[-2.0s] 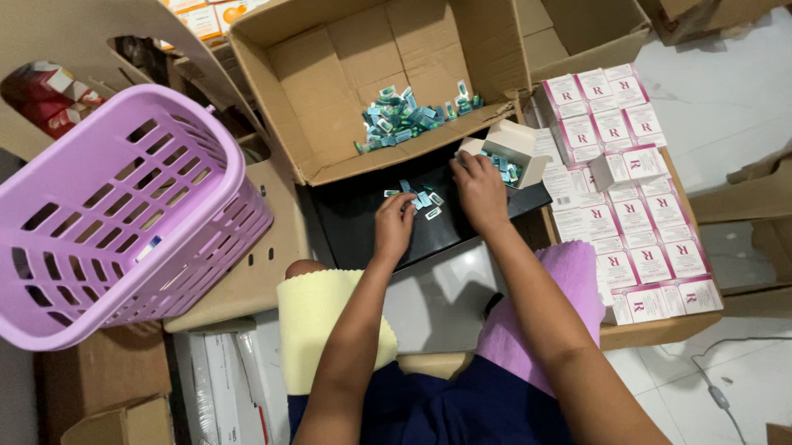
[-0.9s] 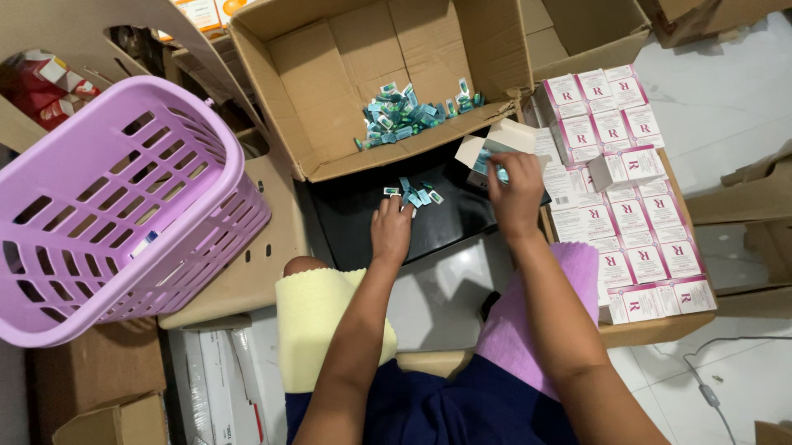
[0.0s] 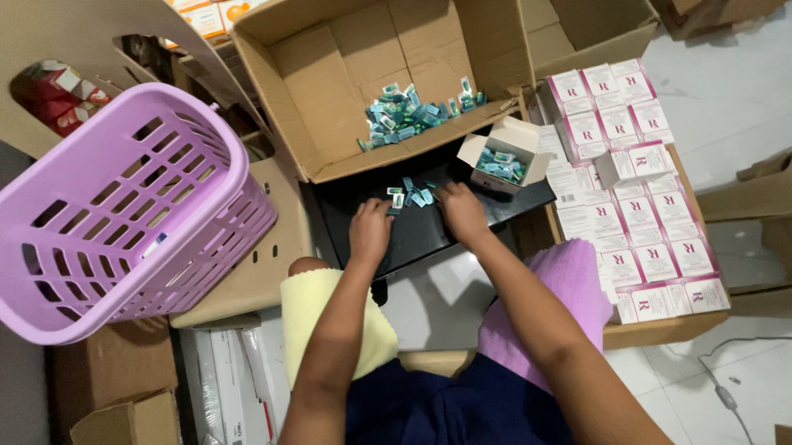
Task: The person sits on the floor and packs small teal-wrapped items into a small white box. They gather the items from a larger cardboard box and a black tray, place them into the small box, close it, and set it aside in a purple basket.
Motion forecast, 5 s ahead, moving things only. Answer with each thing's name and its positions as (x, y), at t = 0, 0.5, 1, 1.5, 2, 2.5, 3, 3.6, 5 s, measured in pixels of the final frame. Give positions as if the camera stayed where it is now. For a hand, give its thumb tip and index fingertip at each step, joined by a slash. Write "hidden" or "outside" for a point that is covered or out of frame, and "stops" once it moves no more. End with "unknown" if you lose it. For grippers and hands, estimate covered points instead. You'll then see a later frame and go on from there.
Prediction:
left hand: (392, 219)/(391, 205) (418, 205)/(413, 199) (420, 188)/(420, 177) (415, 213)/(416, 201) (464, 185)/(460, 177) (406, 205)/(400, 194) (431, 205)/(426, 204) (414, 204)/(408, 191) (394, 210)/(393, 193)
right hand: (443, 204)/(436, 193) (505, 166)/(506, 152) (462, 188)/(457, 178) (443, 196)/(442, 191) (514, 163)/(513, 156) (442, 201)/(431, 184) (489, 163)/(489, 151) (448, 191)/(442, 178) (421, 208)/(407, 186)

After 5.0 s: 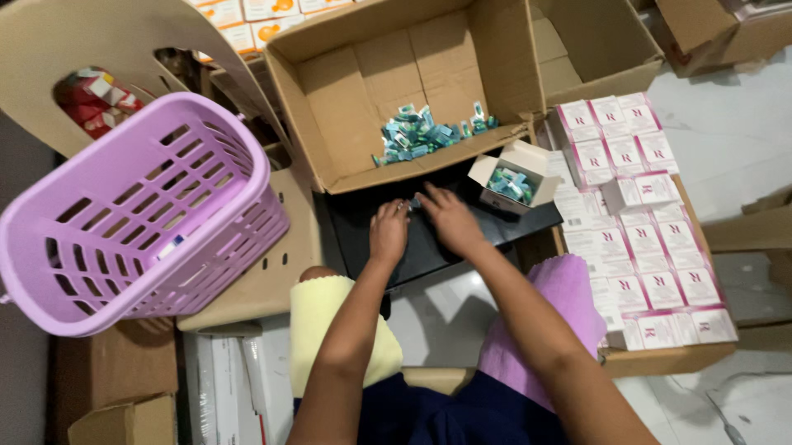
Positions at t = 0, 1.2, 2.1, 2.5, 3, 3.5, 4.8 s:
small bunch of teal packets: hidden hidden (426, 120) (424, 204) (418, 209) (423, 205) (423, 205)
left hand: (408, 220)/(407, 203) (428, 138)/(428, 130) (408, 127)/(405, 122) (418, 208)/(416, 204) (414, 213)/(410, 200) (405, 209)/(406, 196) (411, 231)/(413, 220)
right hand: (435, 218)/(422, 196) (495, 159)/(491, 146) (444, 119)/(444, 113) (443, 198)/(443, 193) (435, 216)/(431, 193) (467, 201)/(457, 191) (466, 206)/(461, 198)

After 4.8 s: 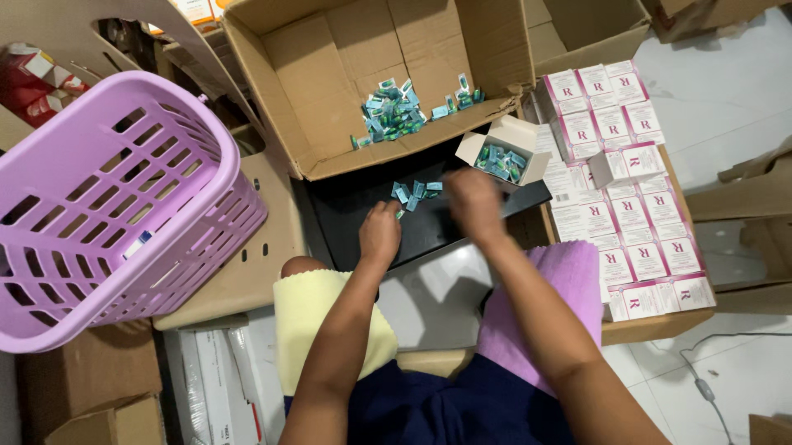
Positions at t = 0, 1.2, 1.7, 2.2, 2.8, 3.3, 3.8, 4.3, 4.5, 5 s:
small white Rx box: (504, 157) (504, 157) (504, 157) (504, 157) (504, 157) (501, 162) (484, 181) (481, 177) (482, 174) (482, 186)
left hand: (397, 219)/(399, 207) (417, 214)/(413, 204) (456, 185)/(454, 176) (426, 212)/(424, 204) (422, 206)/(418, 204) (460, 159)/(445, 156) (450, 179)/(447, 187) (462, 187)/(458, 169) (462, 188)/(454, 161) (456, 182)/(456, 162)
right hand: (455, 193)/(450, 184) (448, 196)/(441, 187) (523, 157)/(526, 143) (446, 196)/(439, 180) (511, 170)/(512, 157) (539, 161)/(558, 149) (514, 179)/(520, 169) (487, 186)/(508, 163) (497, 169)/(503, 164) (510, 170)/(505, 168)

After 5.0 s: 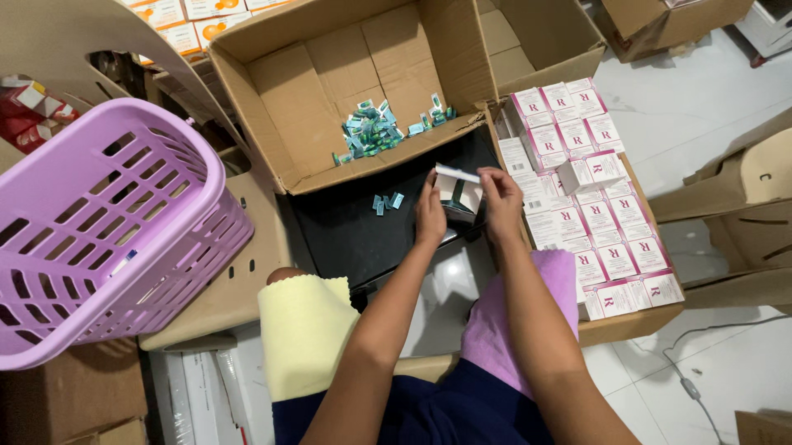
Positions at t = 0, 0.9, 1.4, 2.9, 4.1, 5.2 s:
small white Rx box: (459, 193) (470, 190) (470, 190) outside hidden hidden
left hand: (435, 190)/(434, 172) (451, 194)/(450, 175) (448, 191)/(449, 172) outside (357, 176)/(351, 168) (351, 159)/(338, 118)
right hand: (484, 176)/(479, 174) (486, 203)/(486, 195) (479, 206)/(486, 198) (113, 399)/(44, 391) (397, 166)/(401, 159) (368, 149)/(360, 138)

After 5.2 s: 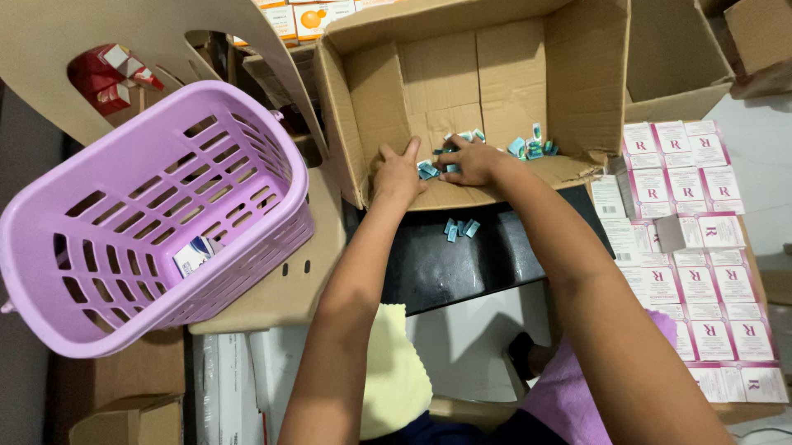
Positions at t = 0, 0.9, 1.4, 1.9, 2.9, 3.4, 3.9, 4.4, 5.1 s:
large handful of teal packets: (450, 158) (503, 147) (492, 193) (502, 237) (465, 234) (474, 239) stops
left hand: (423, 189)/(418, 141) (418, 166)/(430, 153) (444, 220)/(445, 212) (428, 234)/(430, 228) (446, 235)/(437, 214) (447, 237)/(439, 215) (467, 245)/(464, 217) (475, 322)/(478, 283) (439, 312)/(437, 277)
right hand: (444, 182)/(436, 166) (491, 149)/(493, 136) (476, 190)/(480, 176) (491, 239)/(495, 227) (465, 246)/(461, 229) (484, 242)/(479, 228) (536, 288)/(541, 284) (469, 285)/(470, 281) (445, 299)/(444, 298)

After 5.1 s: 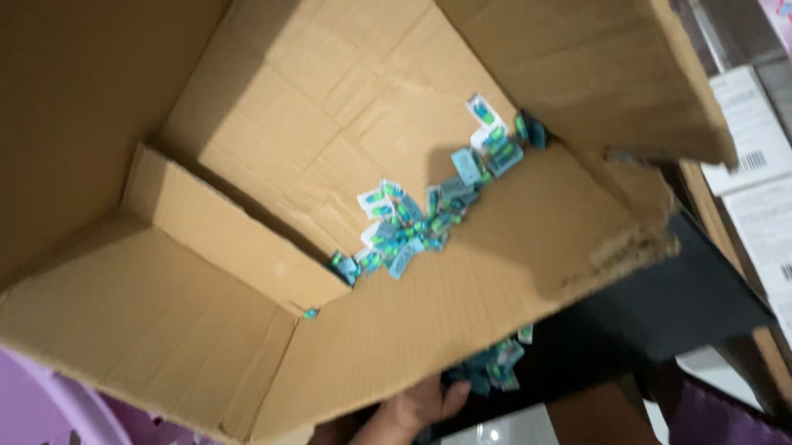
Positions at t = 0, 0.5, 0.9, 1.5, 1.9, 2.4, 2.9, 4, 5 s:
handful of teal packets: hidden hidden hidden (416, 174) (425, 215) (440, 187) (628, 264) hidden hidden
bunch of teal packets: hidden hidden hidden (389, 414) (389, 414) (389, 414) (389, 414) (464, 244) (441, 238)
left hand: (466, 387)/(450, 335) (443, 283)/(428, 253) (383, 317)/(378, 312) (357, 234)/(364, 230) (358, 225)/(365, 223) (354, 230)/(362, 222) (441, 398)/(436, 379) (445, 192)/(438, 165) (481, 173)/(481, 146)
right hand: (503, 281)/(502, 277) (481, 361)/(473, 359) (449, 326)/(438, 303) (379, 251)/(351, 242) (439, 232)/(409, 229) (445, 203)/(440, 192) (580, 250)/(599, 260) (492, 128)/(503, 75) (474, 172)/(466, 148)

